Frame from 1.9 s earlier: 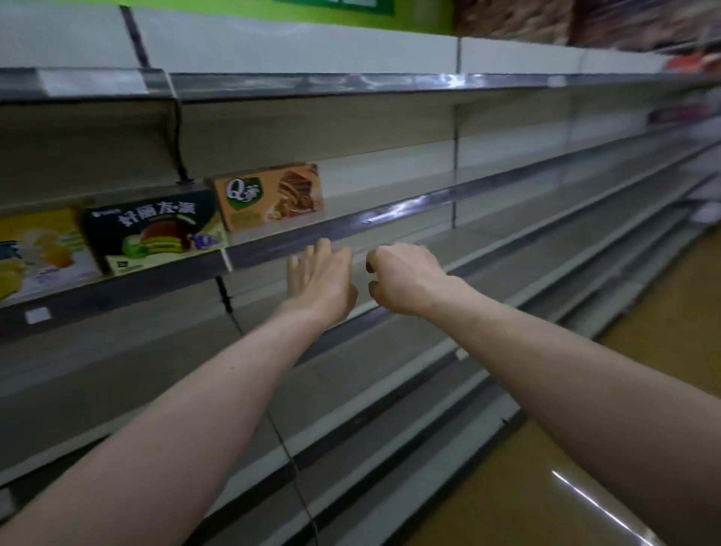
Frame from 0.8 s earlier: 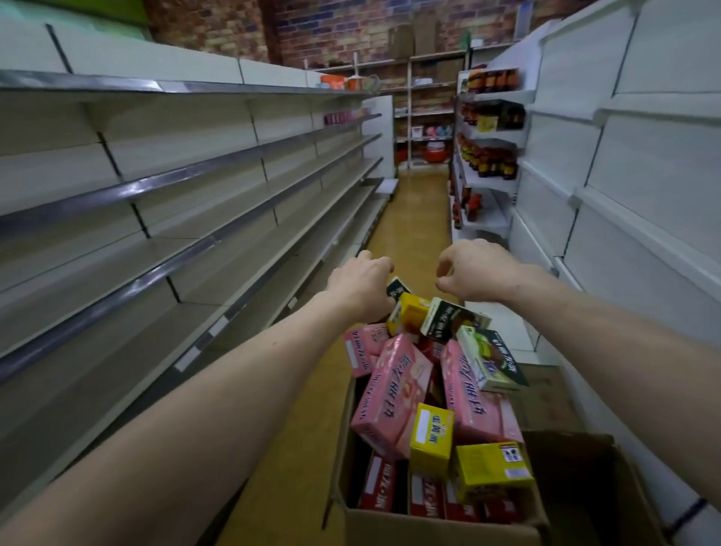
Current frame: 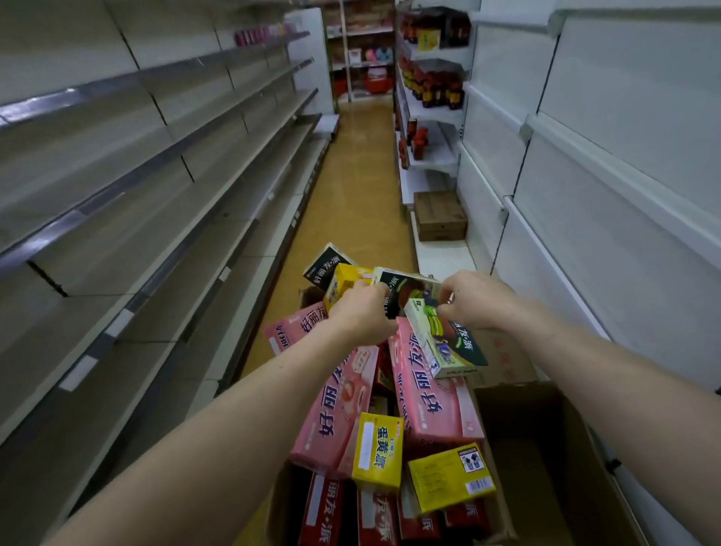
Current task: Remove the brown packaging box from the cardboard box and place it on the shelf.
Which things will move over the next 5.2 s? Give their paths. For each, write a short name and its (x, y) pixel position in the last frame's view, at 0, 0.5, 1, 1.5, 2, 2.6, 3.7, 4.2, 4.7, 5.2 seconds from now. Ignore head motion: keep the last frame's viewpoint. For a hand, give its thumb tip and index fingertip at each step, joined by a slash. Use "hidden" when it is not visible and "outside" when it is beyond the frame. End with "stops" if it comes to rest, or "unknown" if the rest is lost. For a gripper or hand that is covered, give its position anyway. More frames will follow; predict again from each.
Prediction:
dark green matcha pie box: (445, 338) (433, 331) (434, 333) (400, 318) (426, 309) (431, 300) (210, 239) outside hidden hidden
dark green matcha pie box: (403, 293) (403, 293) (403, 293) (403, 293) (386, 288) (391, 295) (140, 278) outside hidden hidden
left hand: (395, 323)/(388, 291) (414, 347)/(398, 316) (409, 344)/(390, 327) (410, 320)/(400, 314) (387, 281)/(368, 276) (388, 280)/(377, 267) (119, 232)/(90, 246) outside unknown
right hand: (438, 306)/(441, 306) (418, 350)/(445, 316) (420, 356)/(460, 321) (392, 331)/(413, 322) (425, 298)/(439, 310) (433, 292)/(443, 295) (213, 212)/(239, 223) outside unknown

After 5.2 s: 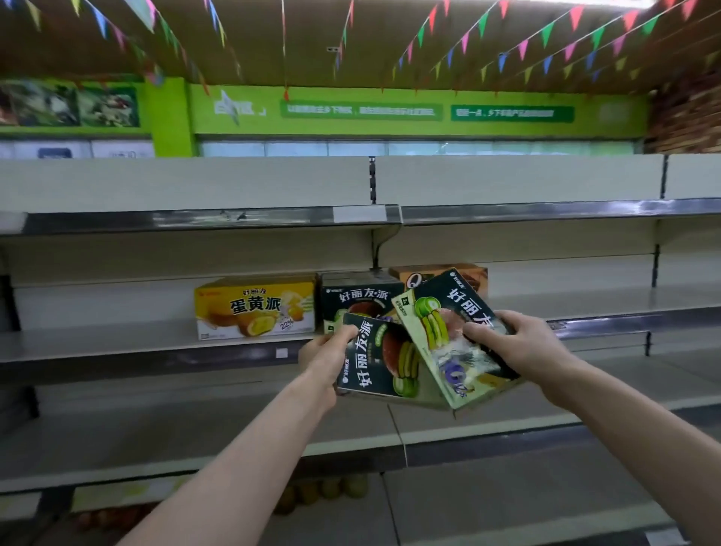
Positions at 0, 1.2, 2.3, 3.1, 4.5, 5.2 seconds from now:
dark green matcha pie box: (456, 338) (422, 277) (403, 280) (360, 310) (374, 311) (374, 311)
dark green matcha pie box: (385, 360) (369, 312) (319, 302) (269, 295) (355, 287) (367, 302)
left hand: (361, 332)/(355, 340) (335, 292)/(333, 296) (289, 305)/(289, 295) (232, 309)/(239, 297) (318, 305)/(326, 290) (333, 315)/(333, 290)
right hand: (462, 327)/(469, 318) (425, 273)/(420, 247) (410, 277)/(404, 251) (366, 303)/(356, 276) (403, 273)/(392, 289) (407, 298)/(402, 274)

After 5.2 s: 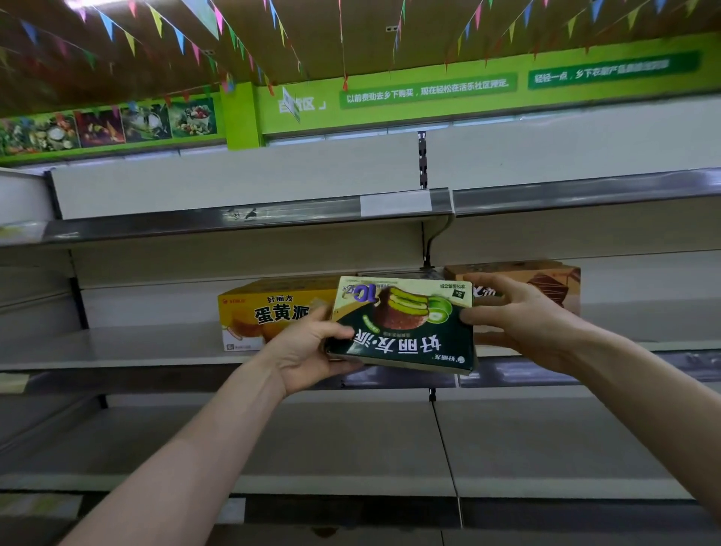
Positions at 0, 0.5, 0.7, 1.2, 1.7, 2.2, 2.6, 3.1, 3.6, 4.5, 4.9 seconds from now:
dark green matcha pie box: (402, 323) (399, 337) (420, 339) (414, 314) (406, 320) (437, 298) (509, 279) (578, 296) (549, 303) (585, 299) (614, 301)
brown Q cake boxes: (518, 289) (518, 289) (518, 289) (518, 289) (518, 289) (518, 289) (518, 289) (518, 289) (530, 274) (605, 270) (655, 268)
left hand: (359, 338)/(362, 303) (386, 313)/(389, 311) (407, 309)/(412, 318) (364, 279)/(366, 285) (394, 313)/(392, 312) (412, 301)/(412, 299) (472, 274)/(463, 267) (513, 282)/(504, 283) (474, 264)/(473, 272) (531, 274)/(533, 280) (573, 269)/(571, 278)
right hand: (460, 319)/(455, 284) (423, 335)/(425, 344) (411, 319)/(418, 328) (421, 299)/(424, 297) (434, 301)/(438, 303) (470, 295)/(472, 298) (542, 290)/(538, 294) (587, 325)/(582, 307) (555, 334)/(537, 306) (614, 330)/(593, 304) (649, 328)/(627, 300)

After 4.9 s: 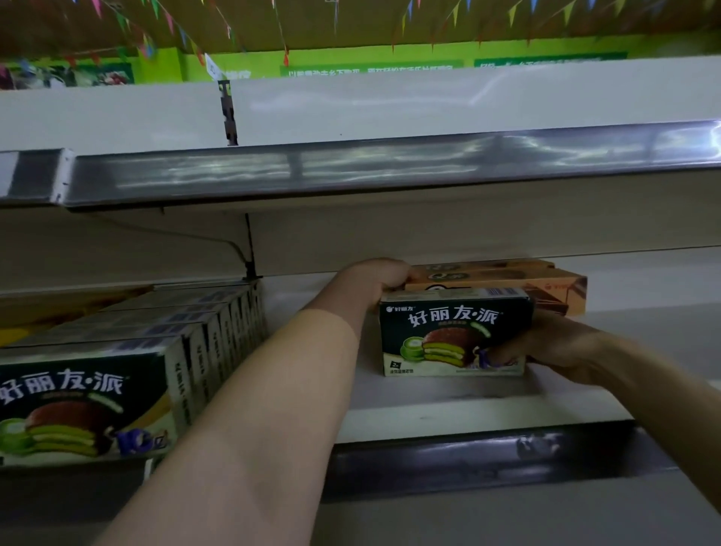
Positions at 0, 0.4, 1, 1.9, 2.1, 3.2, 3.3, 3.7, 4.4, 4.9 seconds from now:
dark green matcha pie box: (79, 405) (79, 405) (79, 405) (78, 408) (67, 412) (272, 371) (304, 370) (319, 358) (320, 336) (322, 333)
dark green matcha pie box: (455, 333) (328, 321) (320, 308) (241, 327) (241, 327) (241, 327) (241, 327) (241, 327) hidden hidden
brown Q cake boxes: (498, 289) (496, 313) stops
left hand: (424, 282)/(420, 295) (339, 271)/(307, 291) (308, 302)/(300, 279) (117, 299)/(86, 289) (57, 323)/(55, 290) (237, 366)/(227, 353) (273, 368)/(259, 352) (291, 355)/(260, 264) (273, 369)/(271, 292) (328, 358)/(315, 272)
right hand: (496, 372)/(476, 328) (363, 351)/(356, 334) (348, 322)/(354, 305) (100, 394)/(152, 335) (111, 400)/(172, 311) (299, 359)/(308, 327) (331, 363)/(340, 324) (353, 365)/(353, 305) (353, 347)/(367, 280) (330, 252)/(360, 253)

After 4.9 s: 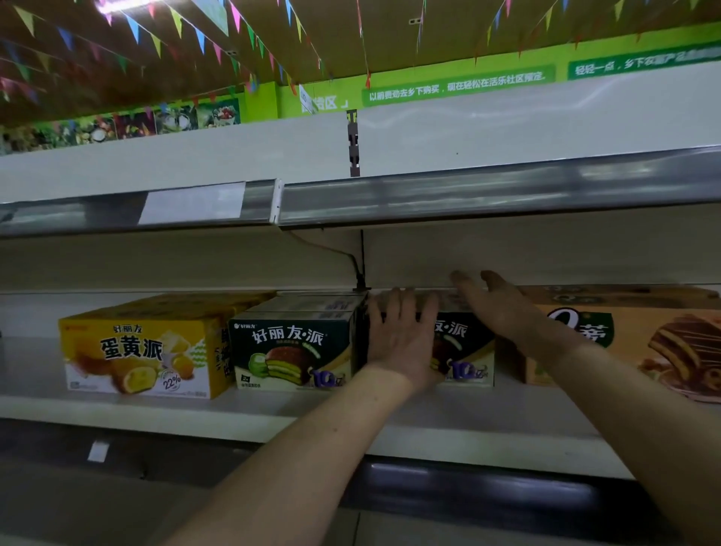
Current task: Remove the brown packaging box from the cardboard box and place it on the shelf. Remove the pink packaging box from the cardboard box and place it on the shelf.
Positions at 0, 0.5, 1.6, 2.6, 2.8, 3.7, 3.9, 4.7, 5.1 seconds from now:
dark green matcha pie box: (435, 349) (436, 349) (424, 348) (416, 347) stops
brown Q cake boxes: (631, 347) (631, 347) (631, 347) (655, 344) (648, 340) (591, 340) (591, 338) (620, 353) (604, 405)
left hand: (444, 375)/(431, 287) (431, 366)/(430, 290) (472, 355)/(462, 276) (591, 354)/(569, 295) (585, 355)/(565, 296) (542, 353)/(530, 287) (538, 360)/(528, 290) (576, 318)/(563, 296) outside
right hand: (453, 269)/(476, 270) (453, 281)/(454, 290) (481, 286)/(475, 300) (658, 285)/(652, 298) (648, 285)/(647, 299) (627, 287)/(635, 295) (597, 283)/(594, 287) (603, 354)/(587, 337) outside

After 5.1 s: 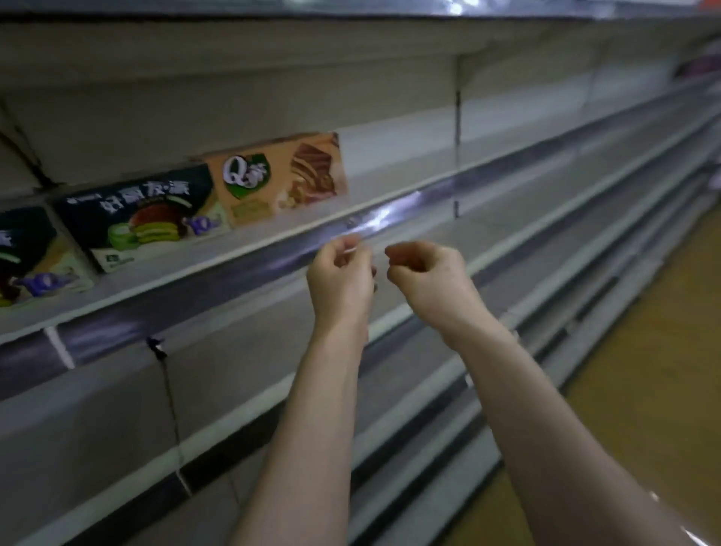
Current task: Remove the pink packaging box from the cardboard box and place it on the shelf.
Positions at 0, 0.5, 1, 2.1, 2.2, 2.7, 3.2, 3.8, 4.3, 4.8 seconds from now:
left hand: (360, 249)/(361, 237) outside/(692, 518) unknown
right hand: (394, 267)/(382, 248) outside unknown

